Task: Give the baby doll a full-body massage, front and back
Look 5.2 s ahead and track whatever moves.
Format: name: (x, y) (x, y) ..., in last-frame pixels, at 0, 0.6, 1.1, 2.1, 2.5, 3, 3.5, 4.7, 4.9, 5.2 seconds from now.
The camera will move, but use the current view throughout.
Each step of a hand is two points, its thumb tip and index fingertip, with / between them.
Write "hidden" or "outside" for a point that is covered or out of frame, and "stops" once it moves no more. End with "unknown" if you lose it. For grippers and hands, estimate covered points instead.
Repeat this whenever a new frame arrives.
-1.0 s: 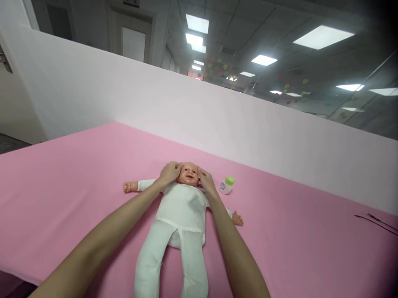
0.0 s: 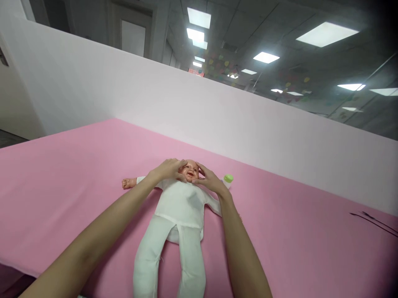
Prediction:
baby doll in white outfit: (180, 209) (180, 209) (178, 212) (178, 228) (175, 233) (177, 218) (178, 216) (180, 210) stops
left hand: (186, 179)/(185, 170) (183, 174)/(184, 173) (173, 185)/(172, 174) (147, 172)/(142, 170) (173, 207)/(176, 204) (153, 174)/(149, 173) (166, 198)/(173, 197) (153, 176)/(151, 174) (160, 185)/(163, 179) (160, 187)/(165, 182)
right hand: (191, 181)/(192, 162) (197, 171)/(195, 163) (197, 184)/(199, 181) (232, 207)/(230, 212) (190, 216)/(186, 212) (226, 197)/(223, 199) (198, 213)/(192, 205) (221, 200)/(222, 199) (212, 204)/(214, 194) (207, 208)/(205, 197)

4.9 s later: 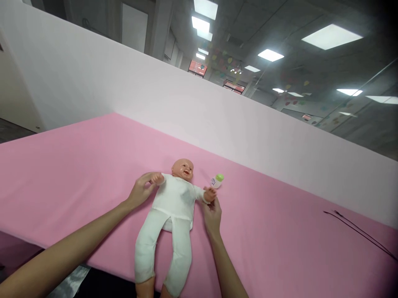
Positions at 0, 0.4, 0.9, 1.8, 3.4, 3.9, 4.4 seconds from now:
left hand: (158, 182)/(161, 176) (158, 183)/(162, 179) (159, 184)/(163, 181) (141, 172)/(132, 169) (206, 186)/(204, 168) (192, 185)/(194, 166) (190, 173)/(185, 155)
right hand: (203, 199)/(205, 191) (198, 202)/(197, 193) (198, 204)/(195, 194) (218, 199)/(219, 204) unknown

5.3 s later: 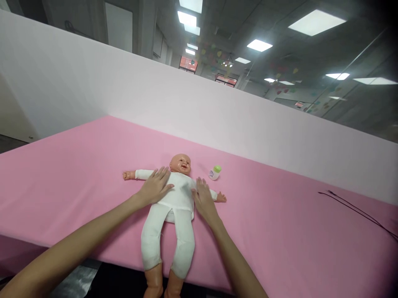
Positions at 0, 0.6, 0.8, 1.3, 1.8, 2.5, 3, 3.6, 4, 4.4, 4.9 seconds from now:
left hand: (171, 184)/(168, 171) (136, 179)/(131, 179) (141, 173)/(138, 170) (153, 196)/(157, 200) (169, 159)/(160, 164) (160, 177)/(162, 173) (163, 161)/(159, 166) (154, 192)/(160, 187) (169, 160)/(160, 166) (159, 181)/(162, 177) (163, 172)/(164, 171)
right hand: (193, 189)/(197, 180) (217, 195)/(222, 199) (215, 191)/(219, 192) (201, 210)/(196, 208) (194, 167)/(194, 173) (198, 189)/(196, 182) (199, 171)/(197, 172) (198, 200)/(195, 194) (192, 170)/(193, 174) (199, 185)/(196, 178) (201, 181)/(199, 176)

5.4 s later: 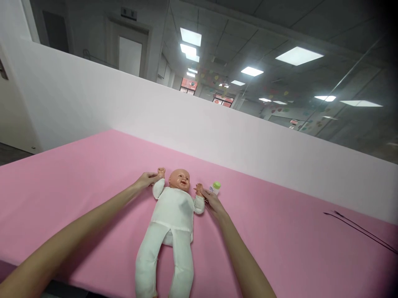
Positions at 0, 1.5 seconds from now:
left hand: (163, 177)/(157, 184) (145, 210)/(151, 206)
right hand: (199, 190)/(196, 190) (197, 227)/(194, 217)

